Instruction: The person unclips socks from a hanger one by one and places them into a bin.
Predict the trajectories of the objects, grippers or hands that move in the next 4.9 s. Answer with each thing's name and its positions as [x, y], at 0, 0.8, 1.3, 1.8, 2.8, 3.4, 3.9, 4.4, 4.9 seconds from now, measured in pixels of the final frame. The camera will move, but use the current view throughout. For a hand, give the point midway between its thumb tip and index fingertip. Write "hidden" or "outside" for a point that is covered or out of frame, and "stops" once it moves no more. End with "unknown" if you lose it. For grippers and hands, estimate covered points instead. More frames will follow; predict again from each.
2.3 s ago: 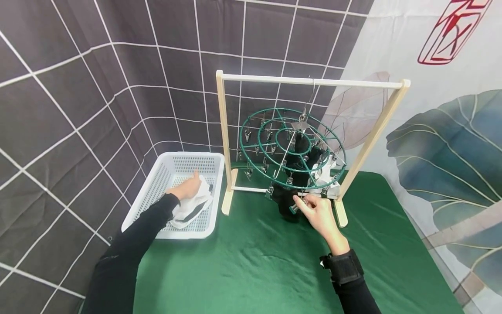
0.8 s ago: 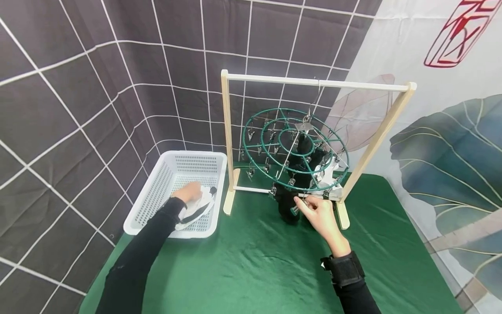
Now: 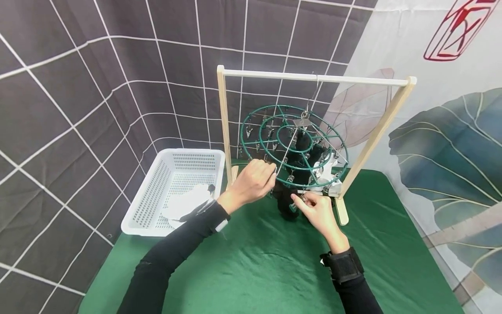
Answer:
black sock: [285, 203] [285, 203] [285, 203] [285, 203] [276, 224] [267, 225] [241, 208] [209, 180] [199, 195]
left hand: [277, 172] [269, 172] [269, 171] [259, 171] [285, 196] [277, 199] [242, 182] [217, 164] [207, 179]
right hand: [306, 204] [291, 187] [291, 186] [292, 188] [295, 188] [300, 189] stops

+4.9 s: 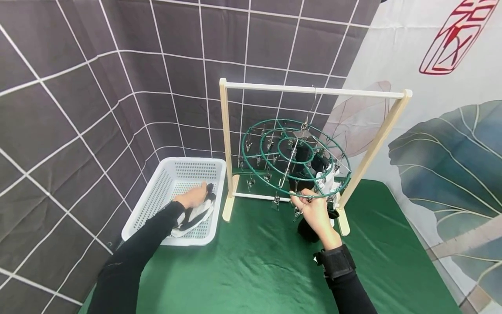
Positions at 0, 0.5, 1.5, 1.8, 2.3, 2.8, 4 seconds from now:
left hand: [208, 187] [207, 190] [239, 165] [272, 177] [289, 189] [277, 187] [287, 188]
right hand: [301, 200] [300, 200] [301, 200] [301, 200] [300, 200] [301, 203] [313, 210]

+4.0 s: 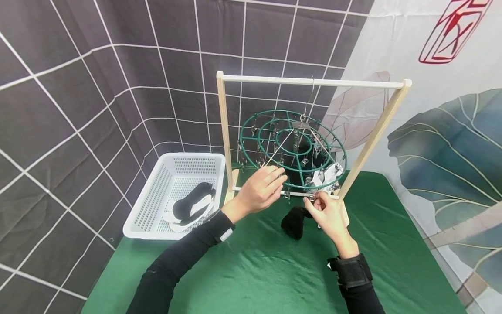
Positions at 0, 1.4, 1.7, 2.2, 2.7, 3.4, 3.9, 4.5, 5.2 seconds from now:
black sock: [293, 222] [293, 222] [293, 222] [293, 222] [293, 222] [274, 222] [271, 226] [270, 226] [271, 216]
left hand: [287, 182] [278, 181] [274, 178] [274, 177] [276, 178] [278, 202] [283, 214] [284, 214] [276, 211]
right hand: [313, 203] [299, 208] [298, 207] [299, 206] [299, 205] [298, 205] [299, 205] stops

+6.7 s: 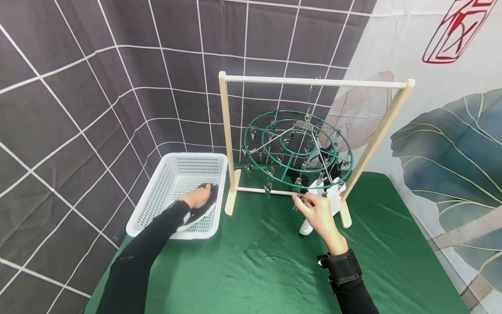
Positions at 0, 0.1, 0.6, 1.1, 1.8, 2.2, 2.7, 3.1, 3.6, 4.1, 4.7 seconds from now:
left hand: [212, 188] [212, 190] [212, 192] [252, 171] [304, 187] [295, 187] [286, 184] [287, 183] [298, 189] [293, 189] [283, 184]
right hand: [306, 205] [306, 205] [306, 206] [306, 207] [305, 208] [312, 204] [310, 204] [305, 208] [299, 209] [295, 210] [301, 207]

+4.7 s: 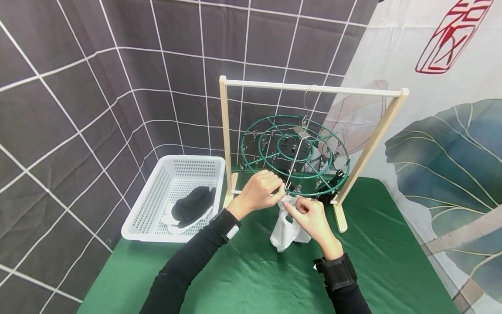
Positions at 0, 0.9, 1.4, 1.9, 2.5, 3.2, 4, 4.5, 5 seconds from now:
white sock: [282, 231] [282, 231] [275, 229] [276, 228] [272, 223] [255, 203] [198, 200] stops
left hand: [281, 188] [276, 204] [283, 215] [284, 213] [279, 209] [260, 189] [203, 183] [200, 193] [198, 195]

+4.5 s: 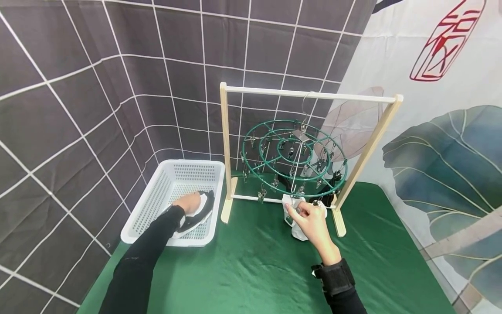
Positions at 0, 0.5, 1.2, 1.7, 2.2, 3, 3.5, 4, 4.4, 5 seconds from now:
white sock: [198, 204] [197, 203] [185, 202] stops
white sock: [299, 231] [299, 231] [299, 231] [299, 231] [299, 231] [299, 231] [299, 231] [281, 224] [276, 222] [275, 225]
left hand: [200, 196] [198, 198] [225, 175] [285, 192] [288, 194] [270, 181] [265, 176] [265, 172] [257, 170] [274, 211]

